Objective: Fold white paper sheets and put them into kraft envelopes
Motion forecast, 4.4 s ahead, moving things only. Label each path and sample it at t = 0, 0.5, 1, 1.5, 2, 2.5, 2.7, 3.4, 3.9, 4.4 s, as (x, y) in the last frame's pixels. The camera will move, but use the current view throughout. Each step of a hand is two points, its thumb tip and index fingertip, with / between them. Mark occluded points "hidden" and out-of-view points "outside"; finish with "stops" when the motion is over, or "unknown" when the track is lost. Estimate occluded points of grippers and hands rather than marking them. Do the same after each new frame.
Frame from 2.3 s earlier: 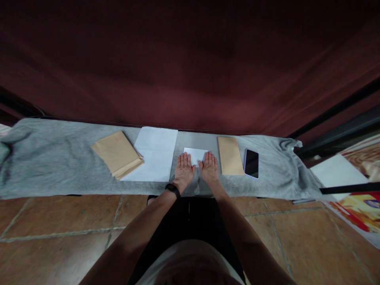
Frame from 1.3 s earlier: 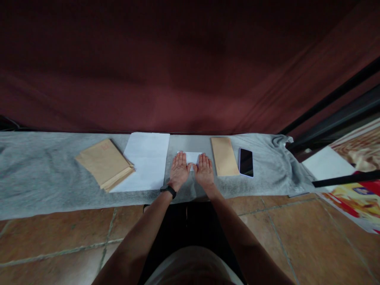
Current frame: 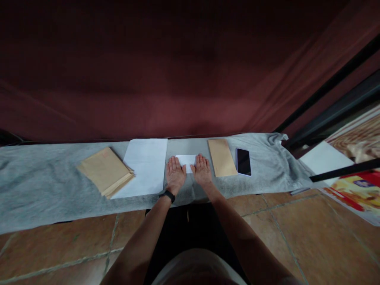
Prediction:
left hand: (184, 166)/(175, 159) (194, 170)/(189, 161) (189, 170)/(184, 160) (190, 171)/(185, 161) (201, 169)/(202, 161) (198, 165)/(198, 156) (194, 167)/(193, 157) (189, 180)/(189, 169) (187, 181)/(186, 169) (186, 181)/(178, 169)
right hand: (192, 166)/(198, 157) (194, 167)/(198, 157) (193, 174)/(194, 164) (196, 179)/(199, 168) (199, 180)/(197, 172) (200, 180)/(197, 172) (199, 180)/(197, 172) (198, 179)/(197, 171) (189, 180)/(193, 167) (196, 178)/(201, 167)

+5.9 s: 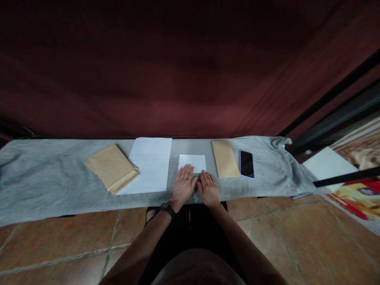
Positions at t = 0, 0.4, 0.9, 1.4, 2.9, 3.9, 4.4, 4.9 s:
left hand: (195, 179)/(193, 168) (209, 172)/(207, 163) (201, 165)/(197, 155) (191, 167)/(183, 157) (199, 181)/(197, 168) (181, 171)/(186, 168) (184, 166)/(180, 161) (183, 173)/(179, 163)
right hand: (199, 184)/(200, 174) (199, 184)/(200, 174) (200, 183)/(200, 173) (199, 184)/(200, 174) (196, 164)/(199, 155) (200, 171)/(197, 165) (207, 162)/(206, 164) (207, 170)/(207, 160)

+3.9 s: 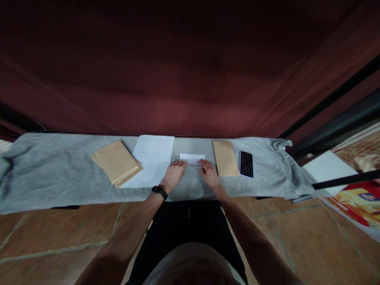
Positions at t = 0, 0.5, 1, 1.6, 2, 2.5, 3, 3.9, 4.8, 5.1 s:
folded white paper sheet: (192, 161) (195, 164) stops
left hand: (182, 168)/(187, 165) (185, 163)/(182, 158) (184, 171)/(181, 161) (184, 170)/(182, 162) (183, 171)/(182, 162) (205, 181)/(201, 168) (194, 177)/(185, 166) (195, 186)/(197, 173) (190, 177)/(186, 166) (197, 171)/(197, 162)
right hand: (201, 168)/(198, 163) (208, 160)/(207, 162) (207, 168)/(208, 159) (198, 180)/(201, 169) (199, 181)/(202, 169) (202, 182)/(202, 170) (200, 180)/(203, 169) (194, 184)/(197, 172) (202, 179)/(205, 169) (197, 169)/(197, 162)

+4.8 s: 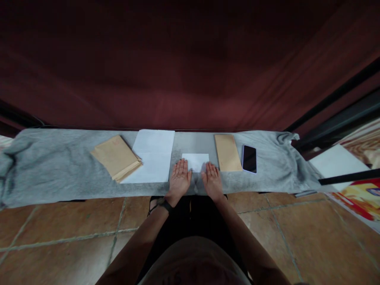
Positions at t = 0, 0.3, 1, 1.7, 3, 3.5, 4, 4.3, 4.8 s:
left hand: (190, 172)/(186, 161) (197, 166)/(198, 157) (190, 165)/(185, 155) (209, 170)/(210, 161) (200, 177)/(199, 165) (197, 180)/(191, 166) (191, 174)/(186, 163) (207, 170)/(205, 160) (191, 164)/(186, 154)
right hand: (203, 174)/(206, 164) (198, 164)/(198, 157) (200, 168)/(205, 157) (202, 180)/(203, 171) (203, 180)/(204, 170) (204, 178)/(205, 168) (200, 176)/(203, 164) stops

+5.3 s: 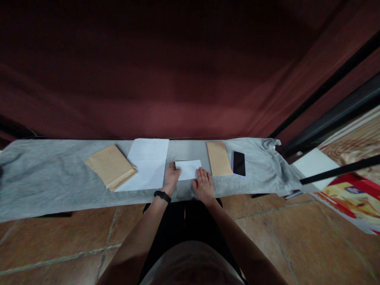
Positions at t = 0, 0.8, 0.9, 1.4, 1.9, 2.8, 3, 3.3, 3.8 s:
left hand: (180, 169)/(180, 162) (184, 174)/(179, 164) (181, 173)/(176, 163) (177, 170)/(177, 160) (189, 170)/(184, 161) (191, 181)/(189, 171) (190, 183)/(189, 172) (192, 182)/(189, 173) (190, 181)/(188, 170)
right hand: (194, 182)/(198, 170) (194, 171)/(189, 174) (194, 173)/(190, 177) (191, 173)/(189, 167) (190, 170)/(190, 161) (194, 168)/(198, 160) (183, 174)/(181, 167) (184, 168)/(183, 160) (193, 172)/(196, 162)

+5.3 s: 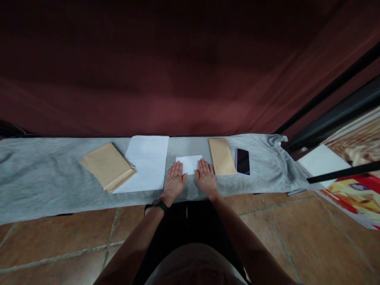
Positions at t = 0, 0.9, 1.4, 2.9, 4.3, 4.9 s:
left hand: (185, 175)/(182, 164) (195, 185)/(193, 172) (195, 186)/(193, 174) (188, 168)/(182, 158) (189, 182)/(186, 169) (201, 175)/(198, 165)
right hand: (197, 172)/(199, 161) (197, 172)/(199, 162) (183, 174)/(179, 170) (193, 171)/(198, 160) (194, 180)/(198, 169) (199, 181)/(200, 169)

